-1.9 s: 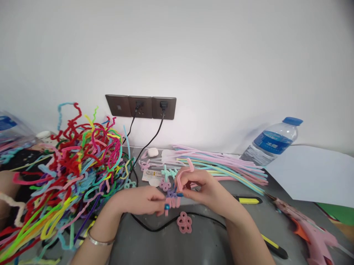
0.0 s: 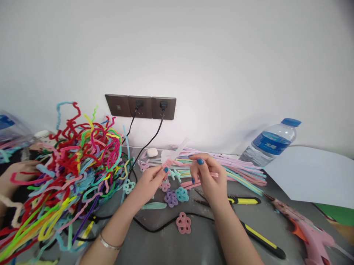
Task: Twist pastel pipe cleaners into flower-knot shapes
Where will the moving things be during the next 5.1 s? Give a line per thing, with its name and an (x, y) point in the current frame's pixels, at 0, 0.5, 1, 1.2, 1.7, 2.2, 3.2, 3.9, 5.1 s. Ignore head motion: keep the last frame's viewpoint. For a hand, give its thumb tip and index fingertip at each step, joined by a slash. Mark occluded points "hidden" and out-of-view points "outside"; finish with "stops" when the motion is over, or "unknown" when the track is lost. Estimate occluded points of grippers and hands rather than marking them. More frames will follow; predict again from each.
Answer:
pink pipe cleaner: (170, 163) (183, 221) (181, 198) (175, 173) (172, 166) (174, 173) (174, 171) (181, 177) (175, 173)
pair of translucent glue sticks: (175, 154) (199, 226) (201, 192) (186, 163) (182, 156) (186, 163) (186, 161) (194, 169) (187, 163)
left hand: (168, 168)/(163, 180) (170, 226)/(161, 237) (177, 203)/(170, 219) (172, 177)/(167, 191) (170, 171)/(164, 184) (172, 177)/(166, 190) (173, 175)/(166, 189) (176, 182)/(169, 194) (174, 177)/(165, 192)
right hand: (199, 158)/(189, 160) (199, 170)/(187, 200) (175, 168)/(170, 189) (185, 159)/(173, 169) (177, 166)/(177, 175) (179, 167)/(186, 183) (181, 169)/(179, 178) (175, 180)/(183, 187) (181, 170)/(181, 180)

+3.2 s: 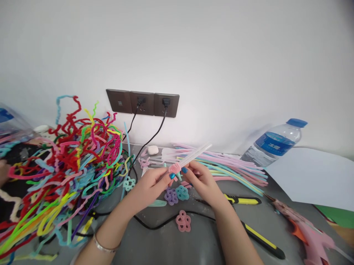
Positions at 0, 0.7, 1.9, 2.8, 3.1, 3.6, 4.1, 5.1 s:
pink pipe cleaner: (175, 169) (182, 175) (177, 171) (183, 175) (183, 175) (183, 178) (181, 174) (174, 172)
pair of translucent glue sticks: (188, 160) (196, 167) (189, 162) (193, 165) (194, 165) (197, 169) (194, 164) (178, 169)
left hand: (175, 173)/(167, 187) (178, 181)/(169, 192) (176, 175)/(166, 190) (180, 181)/(172, 197) (180, 180)/(171, 196) (181, 182)/(172, 198) (179, 179)/(173, 195) (173, 176)/(164, 188)
right hand: (182, 167)/(180, 176) (176, 178)/(184, 185) (182, 168)/(182, 179) (194, 157)/(193, 164) (194, 157)/(192, 164) (182, 169)/(185, 175) (182, 166)/(182, 173) (196, 173)/(180, 162)

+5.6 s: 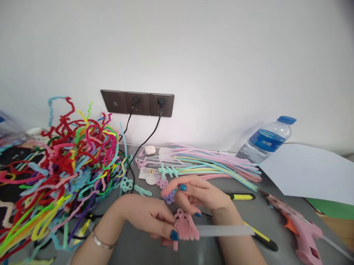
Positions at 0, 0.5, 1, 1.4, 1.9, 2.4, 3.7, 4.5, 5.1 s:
pink pipe cleaner: (186, 230) (172, 167) (169, 165) (170, 164) (171, 164) (170, 163) (171, 164) (173, 164) (175, 162)
pair of translucent glue sticks: (213, 231) (180, 159) (176, 158) (177, 157) (178, 157) (177, 156) (176, 159) (179, 156) (179, 154)
left hand: (183, 245)/(167, 261) (170, 173)/(165, 186) (167, 171)/(160, 182) (170, 169)/(164, 181) (171, 169)/(164, 182) (170, 168)/(164, 180) (171, 172)/(168, 182) (172, 170)/(169, 181) (175, 170)/(173, 182)
right hand: (183, 186)/(162, 195) (179, 159)/(171, 159) (177, 164)/(179, 166) (176, 169)/(178, 168) (183, 165)/(181, 168) (183, 161)/(177, 162) (173, 167)/(178, 171) (175, 170)/(180, 171) (178, 167)/(184, 168)

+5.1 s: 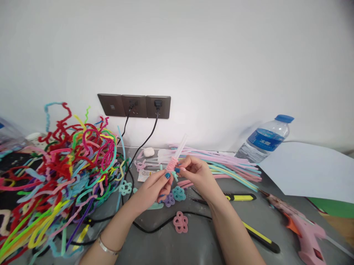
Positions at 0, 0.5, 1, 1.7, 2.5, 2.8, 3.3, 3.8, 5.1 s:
pink pipe cleaner: (172, 165) (172, 165) (171, 164) (167, 161) (168, 161) (169, 160) (168, 160) (169, 161) (198, 148)
pair of translucent glue sticks: (176, 156) (175, 156) (174, 156) (168, 154) (169, 151) (170, 150) (168, 149) (170, 149) (160, 165)
left hand: (172, 173)/(171, 185) (173, 173)/(172, 184) (172, 173)/(171, 184) (169, 170)/(168, 180) (170, 170)/(170, 181) (170, 171)/(171, 182) (170, 171)/(171, 182) (169, 172)/(171, 183) (154, 176)/(151, 186)
right hand: (176, 169)/(182, 171) (176, 167)/(183, 170) (173, 171)/(179, 173) (173, 168)/(172, 171) (169, 168)/(175, 171) (170, 166)/(175, 170) (171, 164)/(174, 168) (168, 166)/(173, 171) (199, 151)/(201, 158)

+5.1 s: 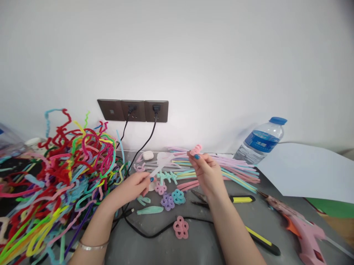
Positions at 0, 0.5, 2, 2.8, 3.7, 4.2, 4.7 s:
pink pipe cleaner: (196, 151) (169, 163) (163, 169) (165, 171) (165, 176) (162, 170) (163, 170)
pair of translucent glue sticks: (159, 169) (149, 166) stops
left hand: (153, 179)/(150, 190) (149, 166)/(153, 159) (158, 167)/(162, 172) (160, 171)/(162, 178) (164, 181)/(165, 188) (159, 169)/(164, 175) (161, 173)/(165, 178)
right hand: (197, 154)/(199, 160) (168, 168)/(174, 172) (169, 168)/(171, 165) (169, 167)/(168, 165) (170, 177)/(169, 175) (166, 170)/(166, 169) (168, 171)/(168, 171)

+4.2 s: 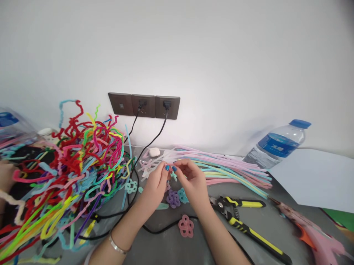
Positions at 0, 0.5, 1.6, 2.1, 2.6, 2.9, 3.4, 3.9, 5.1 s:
left hand: (168, 166)/(172, 172) (169, 170)/(173, 176) (169, 169)/(172, 175) (173, 176)/(173, 183) (167, 162)/(168, 171) (170, 166)/(168, 168) (168, 165)/(167, 168) (166, 169)/(171, 172) (164, 170)/(167, 173)
right hand: (175, 167)/(174, 166) (177, 169)/(176, 168) (175, 167)/(175, 169) (175, 173)/(176, 177) (187, 160)/(186, 163) (185, 162)/(184, 164) (179, 166)/(180, 170) (177, 166)/(177, 170) (177, 166)/(177, 169)

